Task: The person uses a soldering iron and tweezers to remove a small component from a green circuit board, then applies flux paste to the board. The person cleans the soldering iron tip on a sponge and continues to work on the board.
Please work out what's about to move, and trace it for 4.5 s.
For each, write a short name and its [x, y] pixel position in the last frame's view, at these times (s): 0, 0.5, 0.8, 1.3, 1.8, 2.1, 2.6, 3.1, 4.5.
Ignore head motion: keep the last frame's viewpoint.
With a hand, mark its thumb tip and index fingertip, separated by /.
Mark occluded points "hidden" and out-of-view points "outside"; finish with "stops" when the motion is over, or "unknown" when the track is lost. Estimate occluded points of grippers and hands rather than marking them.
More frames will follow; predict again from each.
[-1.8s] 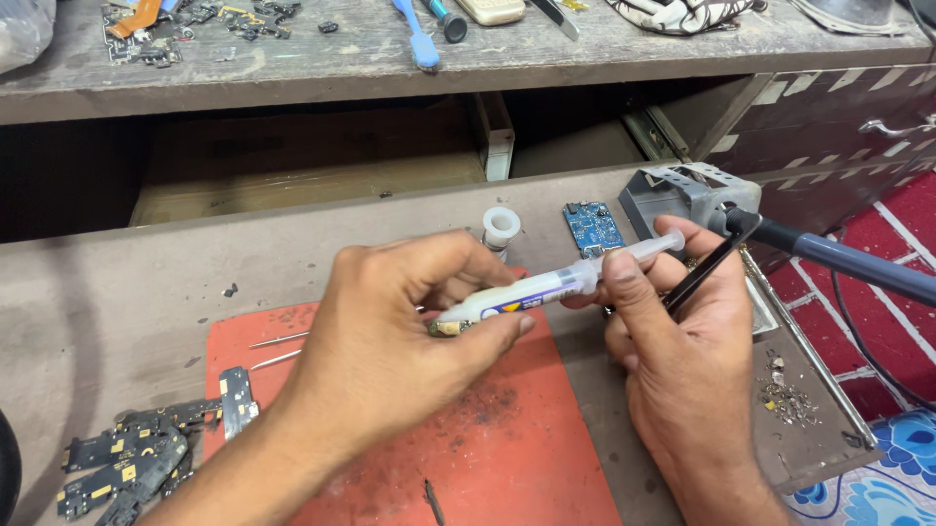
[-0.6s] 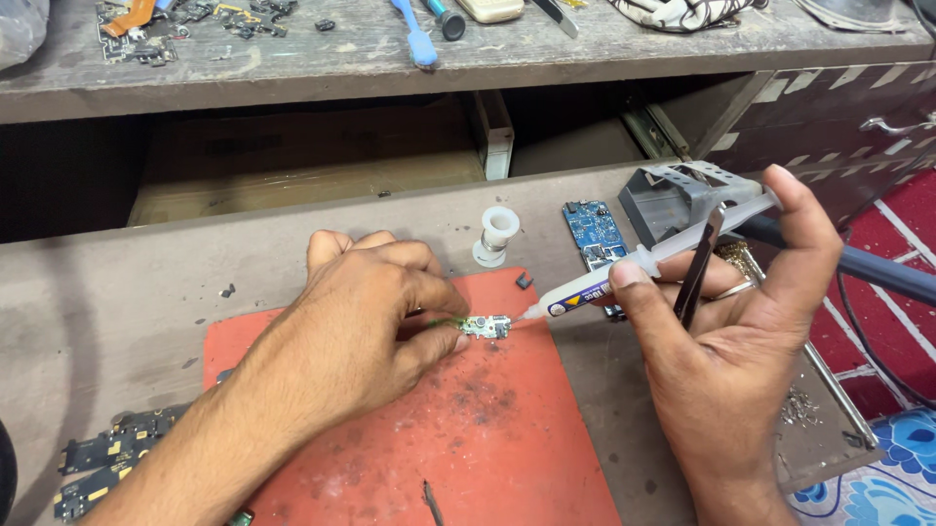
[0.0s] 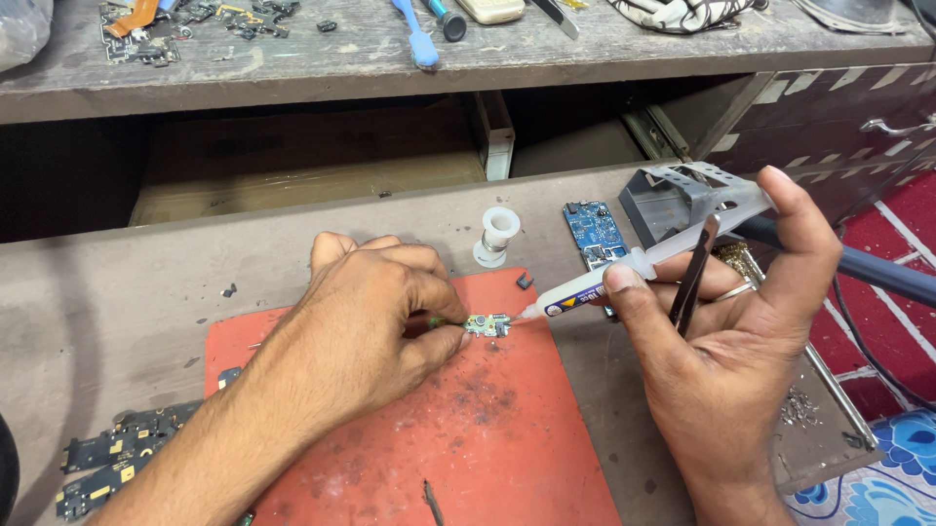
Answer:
white flux syringe: [636, 264] [635, 266] [638, 265] [639, 268] [641, 271] [639, 268] [645, 266] [642, 264] [617, 282]
metal tweezers: [695, 273] [698, 284] [704, 286] [709, 289] [714, 296] [711, 292] [717, 292] [712, 293] [680, 345]
left hand: [457, 346]/[453, 340] [455, 345]/[456, 332] [455, 345]/[449, 338] [455, 344]/[451, 338] [455, 344]/[447, 343] [457, 346]/[448, 341] [458, 344]/[453, 339] [454, 341]/[454, 320] [461, 339]/[477, 317]
right hand: [622, 274]/[763, 184] [621, 276]/[763, 184] [624, 277]/[768, 187] [626, 282]/[766, 190] [626, 280]/[769, 187] [627, 277]/[770, 181] [631, 278]/[790, 187] [627, 276]/[796, 182] [604, 303]/[769, 213]

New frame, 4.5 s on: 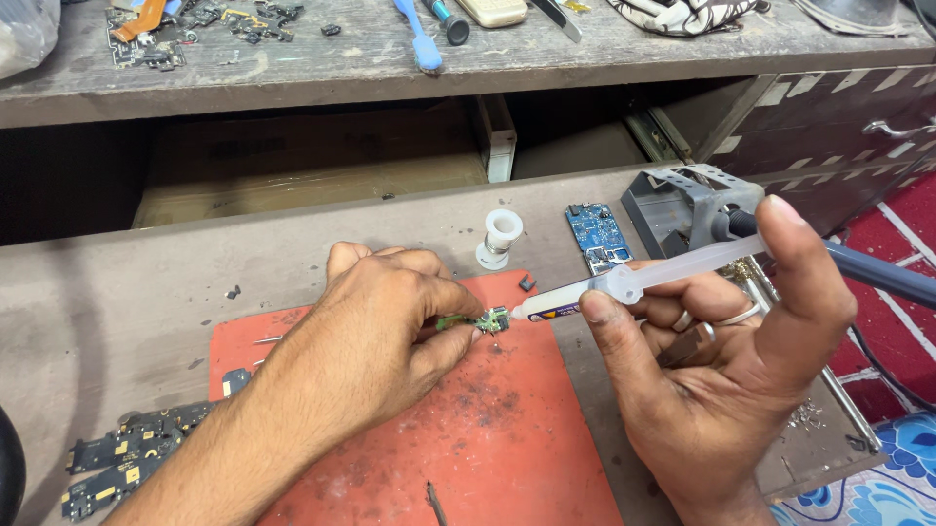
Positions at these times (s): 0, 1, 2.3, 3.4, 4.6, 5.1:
metal tweezers: [683, 348] [686, 360] [689, 377] [724, 379] [705, 373] [706, 378]
right hand: [607, 305]/[772, 217] [604, 313]/[768, 225] [598, 310]/[760, 220] [626, 306]/[817, 234] [609, 303]/[771, 222] [608, 306]/[776, 234]

